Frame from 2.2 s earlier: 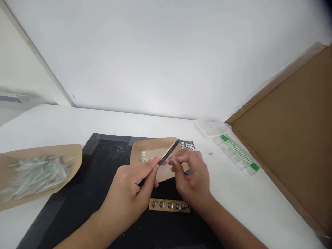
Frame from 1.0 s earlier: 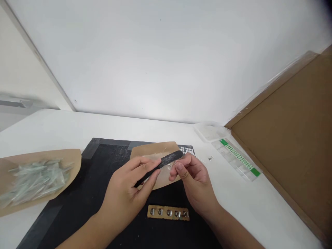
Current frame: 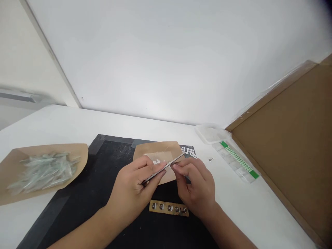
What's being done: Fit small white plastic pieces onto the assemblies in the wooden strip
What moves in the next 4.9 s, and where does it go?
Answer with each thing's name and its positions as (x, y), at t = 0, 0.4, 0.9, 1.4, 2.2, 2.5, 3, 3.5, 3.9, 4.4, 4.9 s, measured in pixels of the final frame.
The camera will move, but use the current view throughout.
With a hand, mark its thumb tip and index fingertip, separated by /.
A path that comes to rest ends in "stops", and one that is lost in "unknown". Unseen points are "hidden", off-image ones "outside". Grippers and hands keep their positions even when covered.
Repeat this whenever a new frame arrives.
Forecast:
black nail file: (162, 169) (162, 170) (130, 145) (128, 145) (122, 155) stops
clear plastic nail tip: (171, 165) (169, 165) (172, 164) (168, 172) (167, 179) (168, 180) (168, 182) (160, 199) (156, 205) stops
left hand: (162, 171)/(170, 166) (161, 171)/(170, 168) (133, 146)/(132, 137) (132, 145)/(133, 144) (165, 176)/(166, 171) (168, 179)/(164, 169) (167, 179)/(161, 165) (151, 157)/(155, 155) (148, 158)/(157, 154) (149, 161)/(160, 150) (151, 162)/(161, 151)
right hand: (178, 167)/(176, 174) (176, 166)/(176, 179) (175, 165)/(176, 165) (171, 172)/(174, 172) (168, 180)/(172, 189) (166, 183)/(172, 187) (163, 188)/(169, 180) (151, 217)/(165, 196) (146, 223)/(161, 201) (145, 220)/(159, 200) (145, 214)/(160, 202)

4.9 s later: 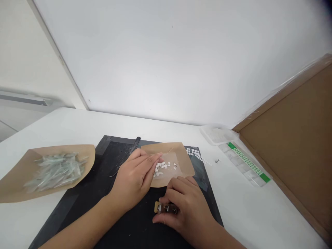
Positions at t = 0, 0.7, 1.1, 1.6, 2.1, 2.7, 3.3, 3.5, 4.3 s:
left hand: (156, 164)/(166, 153) (156, 165)/(167, 154) (156, 165)/(167, 155) (155, 165)/(166, 153) (154, 165)/(165, 151) (147, 164)/(152, 140) (149, 161)/(150, 145) (149, 161)/(150, 145) (122, 146)/(119, 145)
right hand: (151, 216)/(165, 204) (157, 214)/(165, 214) (161, 202)/(167, 216) (162, 204)/(170, 218) (158, 223)/(166, 216) (212, 154)/(206, 144) (197, 154)/(191, 146) (198, 153)/(191, 146) (199, 153)/(195, 154)

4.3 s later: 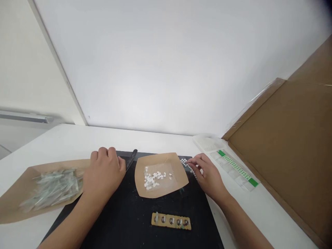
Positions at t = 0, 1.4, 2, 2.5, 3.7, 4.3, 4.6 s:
black nail file: (129, 163) (124, 169) (152, 162) (165, 174) (164, 179) stops
clear plastic nail tip: hidden (182, 166) (177, 178) (172, 178) (173, 177) (167, 179) (167, 179)
left hand: (120, 158)/(117, 157) (125, 169)/(124, 172) (150, 166)/(156, 160) (161, 178)/(166, 180) (163, 183)/(168, 183) (162, 180)/(166, 185) (161, 180)/(166, 183)
right hand: (191, 162)/(188, 163) (189, 171)/(180, 166) (182, 176)/(179, 180) (175, 181)/(172, 185) (176, 178)/(176, 183) (170, 178)/(173, 186) (169, 178)/(172, 187)

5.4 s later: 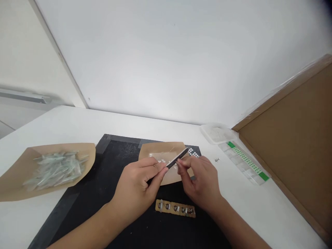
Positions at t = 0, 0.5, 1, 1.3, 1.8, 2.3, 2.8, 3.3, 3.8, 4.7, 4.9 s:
black nail file: (169, 166) (172, 167) (173, 165) (167, 154) (170, 158) (168, 157) (160, 154) (159, 154) (163, 150) (171, 164) (172, 170)
clear plastic nail tip: (177, 162) (183, 168) (180, 167) (179, 168) (174, 171) (173, 174) (176, 171) (178, 167) (178, 168) (179, 169) (179, 171)
left hand: (165, 170)/(169, 175) (168, 171)/(174, 167) (166, 171)/(172, 165) (162, 165)/(170, 153) (165, 172)/(177, 166) (165, 171)/(172, 172) (162, 167)/(167, 165) (161, 166)/(162, 168) (159, 164)/(166, 156) (165, 172)/(174, 160) (168, 175)/(178, 164)
right hand: (178, 166)/(180, 175) (186, 163)/(187, 165) (183, 166)/(185, 167) (182, 169)/(184, 168) (177, 175)/(178, 176) (175, 177)/(177, 178) (178, 174)/(179, 172) (180, 168)/(178, 164) (183, 169)/(179, 168) (185, 171)/(184, 168) (184, 173)/(181, 174)

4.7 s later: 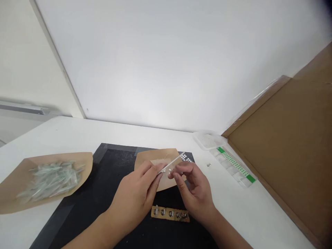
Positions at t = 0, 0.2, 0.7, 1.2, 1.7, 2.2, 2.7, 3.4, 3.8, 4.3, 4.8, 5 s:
clear plastic nail tip: (172, 172) (172, 174) (171, 173) (172, 170) (172, 171) (169, 174) (166, 174) (165, 172) (167, 168) (165, 171) stops
left hand: (159, 176)/(167, 164) (162, 178)/(171, 168) (165, 176)/(171, 182) (162, 176)/(169, 166) (165, 177)/(164, 190) (164, 177)/(162, 193) (162, 176)/(168, 177) (160, 177)/(169, 171) (160, 177)/(168, 172) (160, 177)/(169, 172) (160, 178)/(169, 168) (160, 178)/(169, 167)
right hand: (177, 174)/(176, 172) (177, 176)/(174, 177) (173, 175)/(173, 173) (176, 172)/(174, 172) (177, 176)/(171, 175) (175, 176)/(171, 183) (174, 174)/(170, 181) (174, 172)/(170, 179) stops

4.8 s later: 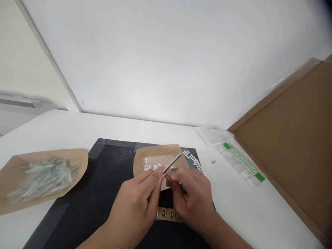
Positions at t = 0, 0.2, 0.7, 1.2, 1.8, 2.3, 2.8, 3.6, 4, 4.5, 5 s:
black nail file: (165, 171) (164, 170) (163, 170) (164, 170) (165, 171) (164, 169) (164, 169) (165, 167) (163, 167) (127, 150) (129, 148)
clear plastic nail tip: (166, 174) (166, 173) (166, 172) (167, 170) (167, 173) (166, 172) (164, 172) (168, 167) (163, 173) (169, 170) (170, 172)
left hand: (162, 179)/(172, 168) (161, 179)/(171, 166) (162, 178)/(172, 169) (163, 178)/(173, 174) (162, 177)/(172, 175) (162, 176)/(168, 184) (161, 176)/(167, 183) (161, 176)/(170, 175) (161, 174)/(164, 186) (130, 150)/(130, 143) (133, 153)/(132, 156)
right hand: (175, 171)/(172, 180) (175, 171)/(173, 180) (174, 171)/(172, 180) (175, 169)/(173, 179) (175, 170)/(173, 180) (176, 169)/(172, 178) (175, 171)/(171, 179) (175, 171)/(170, 180) (176, 170)/(171, 178) (176, 168)/(175, 168) (178, 171)/(179, 169)

